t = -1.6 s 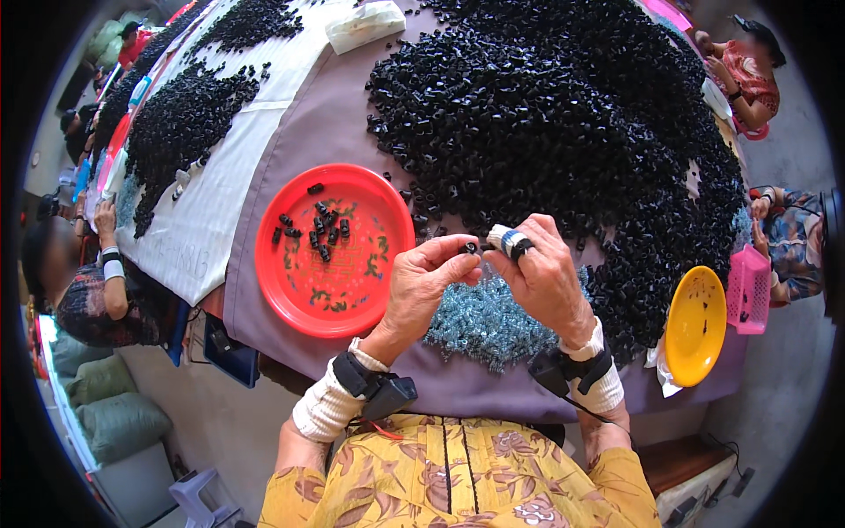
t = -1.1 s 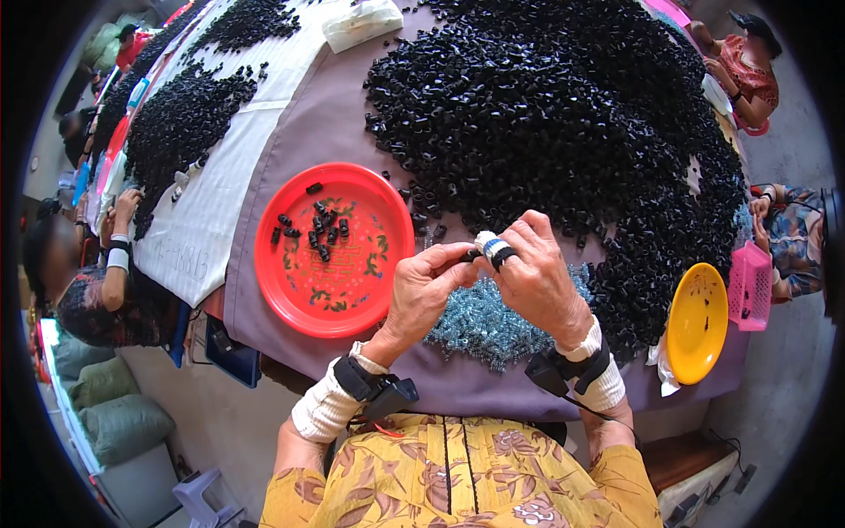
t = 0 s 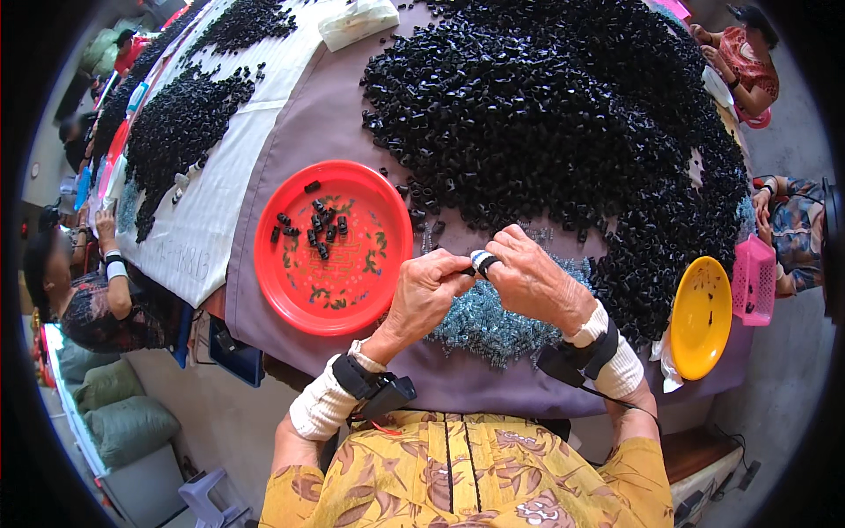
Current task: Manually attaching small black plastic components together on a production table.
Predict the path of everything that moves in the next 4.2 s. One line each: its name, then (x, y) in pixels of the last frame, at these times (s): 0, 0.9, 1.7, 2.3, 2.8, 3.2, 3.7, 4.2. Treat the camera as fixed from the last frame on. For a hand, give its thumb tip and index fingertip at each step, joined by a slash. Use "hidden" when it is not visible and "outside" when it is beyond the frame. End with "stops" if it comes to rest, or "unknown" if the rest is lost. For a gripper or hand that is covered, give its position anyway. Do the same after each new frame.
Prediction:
small black plastic clip: (470, 269) (473, 258) (470, 254) (467, 250) (471, 258) (482, 263) (485, 275) (416, 244)
left hand: (466, 280)/(473, 265) (456, 252)/(469, 251) (452, 218)/(441, 213) (470, 258)/(458, 252) (458, 256)/(468, 260) (456, 248)/(472, 263) (470, 270)/(487, 276) (415, 251)/(427, 252)
right hand: (497, 274)/(494, 272) (474, 263)/(494, 262) (483, 248)/(496, 243) (467, 265)/(482, 248) (463, 274)/(483, 254) (469, 271)/(490, 261) (478, 280)/(494, 274) (492, 264)/(501, 247)

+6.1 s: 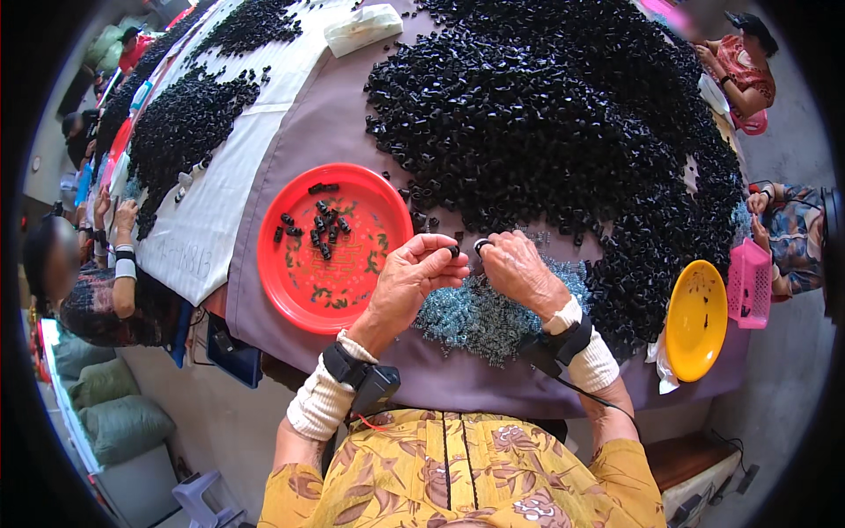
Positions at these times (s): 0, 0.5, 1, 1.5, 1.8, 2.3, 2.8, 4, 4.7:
small black plastic clip: (454, 251) (462, 253) (456, 253) (450, 252) (443, 251) (450, 254) (455, 257) (475, 261) (455, 251)
right hand: (488, 258)/(491, 258) (483, 244)/(492, 243) (463, 228)/(462, 226) (489, 244)/(493, 244) (483, 257)/(482, 256) (485, 256)/(484, 254) (484, 254)/(494, 255) (485, 260)/(487, 252) (513, 238)/(518, 233)

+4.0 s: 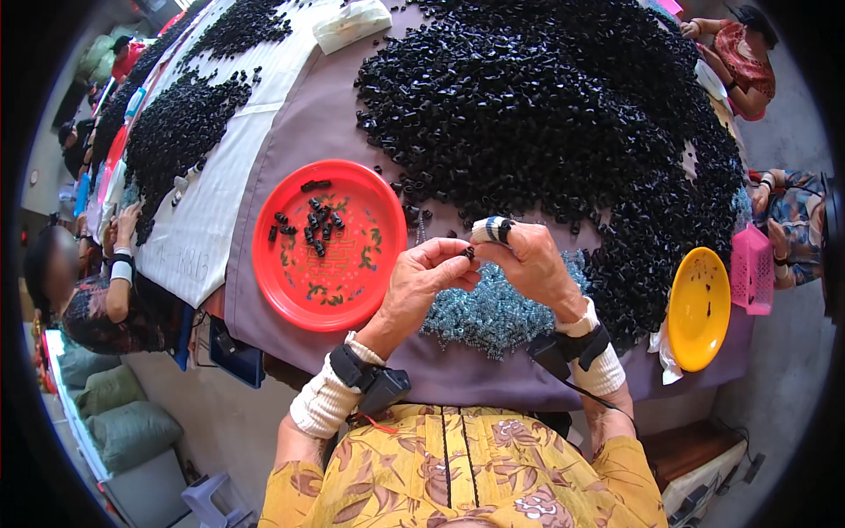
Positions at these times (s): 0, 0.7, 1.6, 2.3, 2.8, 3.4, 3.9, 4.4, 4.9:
small black plastic clip: (469, 252) (448, 243) (442, 247) (425, 235) (427, 246) (431, 248) (426, 242) stops
left hand: (463, 258)/(470, 247) (443, 250)/(448, 241) (438, 255)/(442, 245) (418, 239)/(428, 228) (421, 248)/(429, 235) (422, 254)/(429, 242) (418, 249)/(423, 239) stops
right hand: (479, 251)/(480, 243) (508, 228)/(512, 223) (502, 229)/(514, 232) (668, 333)/(676, 320) (634, 278)/(643, 279) (493, 238)/(505, 236) (468, 234)/(482, 232) (467, 237)/(473, 233) (465, 235)/(471, 233)

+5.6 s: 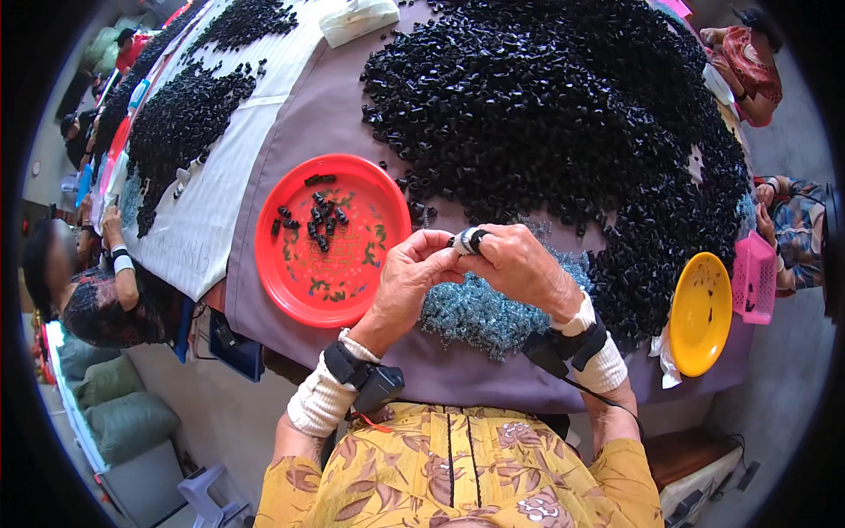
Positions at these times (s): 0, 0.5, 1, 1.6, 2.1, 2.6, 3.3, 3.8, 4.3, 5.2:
small black plastic clip: (452, 243) (462, 239) (471, 243) (474, 248) (471, 252) (474, 245) (474, 248) (479, 250) (484, 255) (490, 254)
left hand: (449, 249)/(454, 240) (458, 246)/(462, 233) (470, 252)/(474, 234) (469, 259)/(477, 240) (469, 262)/(474, 244) (471, 254)/(476, 240) (468, 254)/(474, 248) (469, 254)/(476, 246) (470, 256)/(481, 251) unknown
right hand: (464, 259)/(476, 256) (475, 256)/(485, 247) (484, 252)/(492, 241) (497, 259)/(499, 253) (497, 260)/(494, 258) (494, 255)/(494, 251) (495, 252)/(493, 256) (493, 254)/(499, 255) (490, 264)/(495, 251) (480, 264)/(498, 250)

